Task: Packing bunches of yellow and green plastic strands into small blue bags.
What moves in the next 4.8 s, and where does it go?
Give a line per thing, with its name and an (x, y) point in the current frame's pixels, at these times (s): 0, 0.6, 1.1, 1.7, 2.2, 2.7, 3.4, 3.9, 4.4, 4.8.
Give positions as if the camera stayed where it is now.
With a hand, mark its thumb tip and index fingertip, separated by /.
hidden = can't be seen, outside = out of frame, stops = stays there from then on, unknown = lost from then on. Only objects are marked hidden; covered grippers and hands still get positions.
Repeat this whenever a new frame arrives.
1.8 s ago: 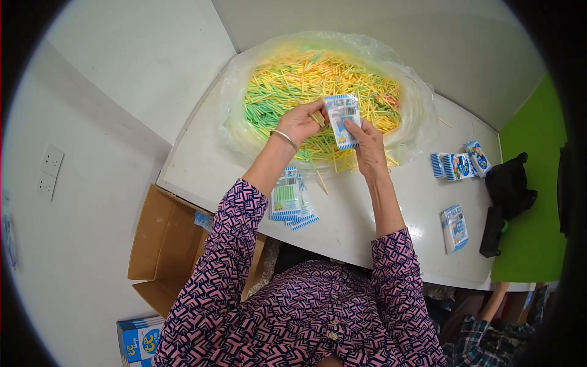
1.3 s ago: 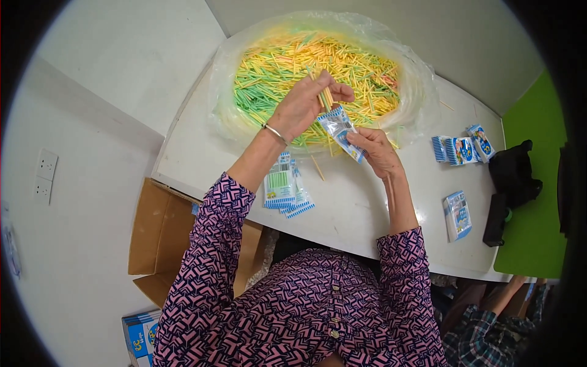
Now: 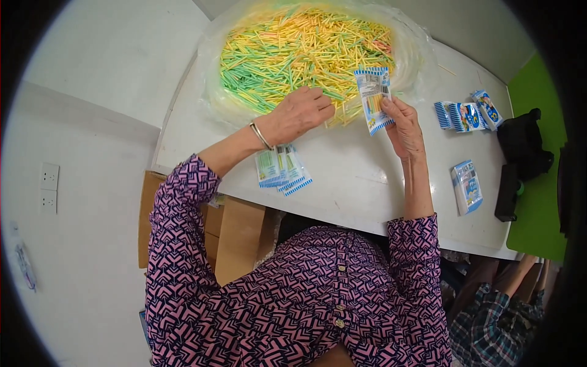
small blue bag: (374, 99) (380, 101) (358, 114) (358, 114) (355, 116) (350, 121) (271, 150) (256, 168) stops
small blue bag: (467, 186) (467, 186) (467, 186) (467, 186) (467, 186) (467, 186) (467, 186) (470, 180) (353, 144) (345, 142)
bunch of yellow plastic strands: (374, 104) (378, 106) (357, 119) (356, 118) (351, 122) (348, 124) (272, 153) (257, 167) stops
left hand: (317, 118)/(326, 111) (328, 88)/(336, 81) (343, 58)/(335, 27) (348, 83)/(351, 78) (354, 103)/(358, 82) (349, 117)/(358, 90) (284, 138)/(288, 129) (274, 141)/(275, 125) (356, 136)/(356, 134) (338, 129)/(340, 127)
right hand: (385, 101)/(373, 95) (388, 103)/(376, 97) (368, 115)/(358, 112) (367, 113)/(352, 106) (357, 119)/(345, 113) (348, 129)/(341, 126) (459, 156)/(469, 148) (479, 175)/(481, 171) (358, 147)/(367, 124) (353, 138)/(354, 138)

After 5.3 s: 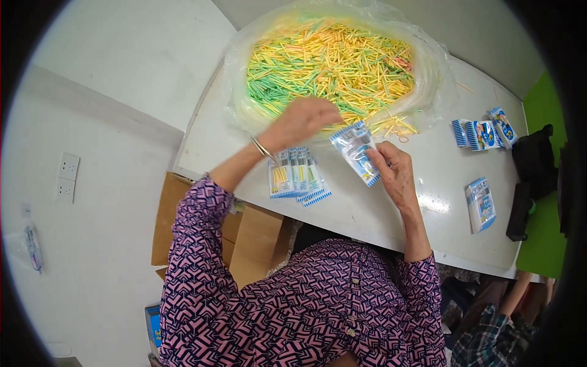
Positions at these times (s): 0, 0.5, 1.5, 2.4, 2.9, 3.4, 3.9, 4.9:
small blue bag: (359, 153) (363, 151) (385, 111) (370, 74) (361, 118) (362, 127) (363, 133) (381, 122)
bunch of green plastic strands: hidden (257, 85) (288, 57) (340, 86) (331, 64) (338, 84) (339, 91) (374, 101)
left hand: (336, 121)/(338, 117) (242, 83)/(256, 78) (297, 57)/(303, 63) (346, 72)/(348, 77) (330, 44)/(344, 59) (348, 71)/(354, 82) (347, 74)/(350, 82) (318, 108)/(319, 103)
right hand: (370, 152)/(371, 159) (372, 153)/(373, 158) (386, 120)/(377, 122) (367, 79)/(360, 78) (368, 119)/(362, 125) (369, 128)/(362, 130) (371, 135)/(364, 136) (388, 124)/(379, 123)

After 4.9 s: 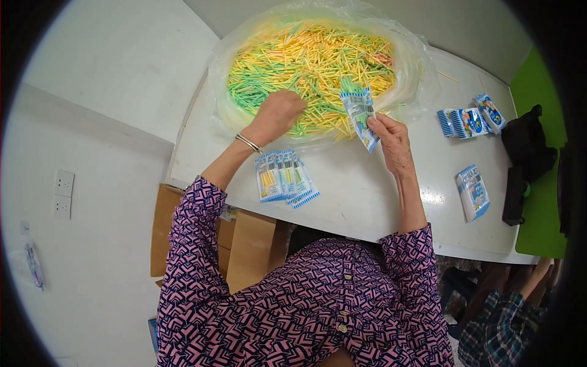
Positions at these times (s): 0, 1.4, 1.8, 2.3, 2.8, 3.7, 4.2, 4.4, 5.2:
small blue bag: (361, 118) (352, 125) (343, 137) (336, 155) (265, 179) (259, 178) stops
small blue bag: (473, 192) (473, 192) (473, 192) (473, 192) (471, 186) (362, 149) (347, 161) (343, 155) (352, 146)
bunch of green plastic strands: (354, 99) (347, 127) (338, 141) (336, 155) (266, 178) hidden hidden (265, 180) (265, 180)
left hand: (300, 110)/(301, 106) (340, 98)/(345, 88) (340, 116)/(347, 97) (339, 139)/(347, 122) (270, 164)/(275, 150) (355, 136)/(356, 136) (345, 143)/(342, 136) (331, 131)/(329, 127) (241, 83)/(246, 74)
right hand: (370, 120)/(362, 121) (355, 126)/(347, 123) (343, 137)/(336, 133) (336, 160)/(331, 157) (481, 179)/(491, 176) (370, 145)/(376, 134) (359, 152)/(359, 154) (357, 150)/(356, 154) unknown

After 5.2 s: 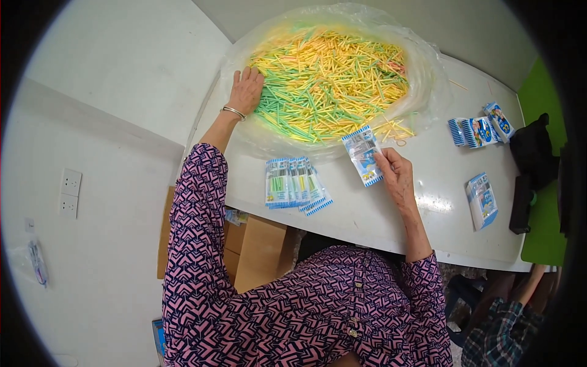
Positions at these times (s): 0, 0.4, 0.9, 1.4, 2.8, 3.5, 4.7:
small blue bag: (366, 156) (370, 152) (362, 79) (356, 74) (358, 132) (344, 116) (341, 119)
bunch of green plastic strands: (260, 88) (254, 62) (329, 88) (335, 91) (341, 95) (343, 117) (338, 123)
left hand: (253, 88)/(258, 79) (258, 66)/(256, 67) (331, 76)/(333, 78) (338, 83)/(343, 82) (349, 84)/(363, 95) (335, 72)/(351, 77) (350, 109)/(356, 92)

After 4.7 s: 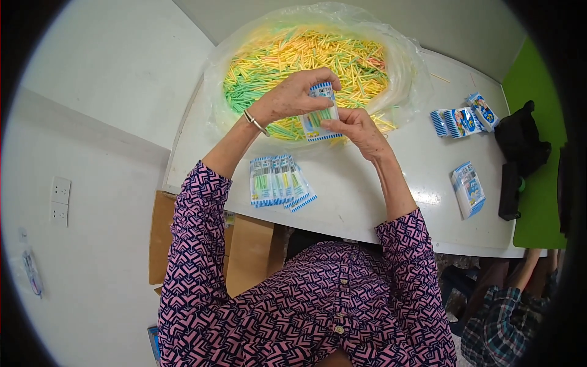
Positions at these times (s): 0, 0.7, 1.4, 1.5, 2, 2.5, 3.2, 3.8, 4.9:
small blue bag: (320, 113) (321, 128) (255, 186) (261, 178) stops
small blue bag: (468, 189) (468, 189) (467, 183) (468, 182) (362, 147) (348, 153) (335, 156) (339, 152) (337, 78)
bunch of green plastic strands: (319, 118) (323, 130) (258, 185) stops
bunch of green plastic strands: hidden hidden hidden hidden hidden hidden hidden (259, 93) (310, 96)
left hand: (331, 105)/(336, 88) (328, 123)/(332, 101) (265, 171)/(271, 149) (276, 166)/(282, 143) (366, 135)/(365, 137) (344, 139)/(344, 138) (257, 95)/(258, 86) (255, 90)/(257, 84) (317, 85)/(320, 82)
right hand: (323, 124)/(317, 120) (321, 138)/(316, 134) (475, 173)/(480, 172) (478, 172)/(480, 170) (366, 145)/(374, 129) (354, 147)/(355, 147) (346, 153)/(346, 158) (348, 149)/(348, 155) (336, 83)/(327, 80)

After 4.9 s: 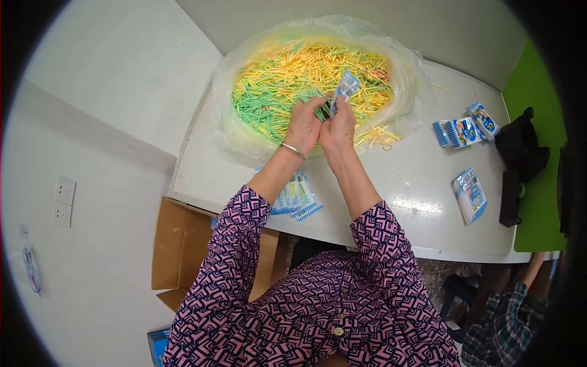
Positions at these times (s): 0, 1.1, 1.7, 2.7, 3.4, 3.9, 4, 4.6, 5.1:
small blue bag: (345, 91) (349, 113) (368, 141) (373, 161) (377, 161) (358, 133) (358, 136) (354, 149) (275, 182)
bunch of green plastic strands: (318, 108) (292, 83) (326, 85) (359, 109) (362, 119) (356, 129) (358, 138) (354, 153) (275, 186)
left hand: (324, 97)/(328, 94) (298, 84)/(300, 85) (332, 63)/(339, 70) (370, 97)/(385, 118) (378, 122)/(384, 127) (359, 121)/(354, 96) (355, 127)/(354, 101) (360, 141)/(364, 125) (282, 174)/(284, 158)
right hand: (343, 95)/(334, 93) (362, 121)/(356, 121) (376, 145)/(374, 155) (383, 163)/(376, 166) (384, 163)/(375, 164) (370, 138)/(361, 131) (368, 138)/(360, 131) (358, 160)/(353, 156) (476, 190)/(486, 186)

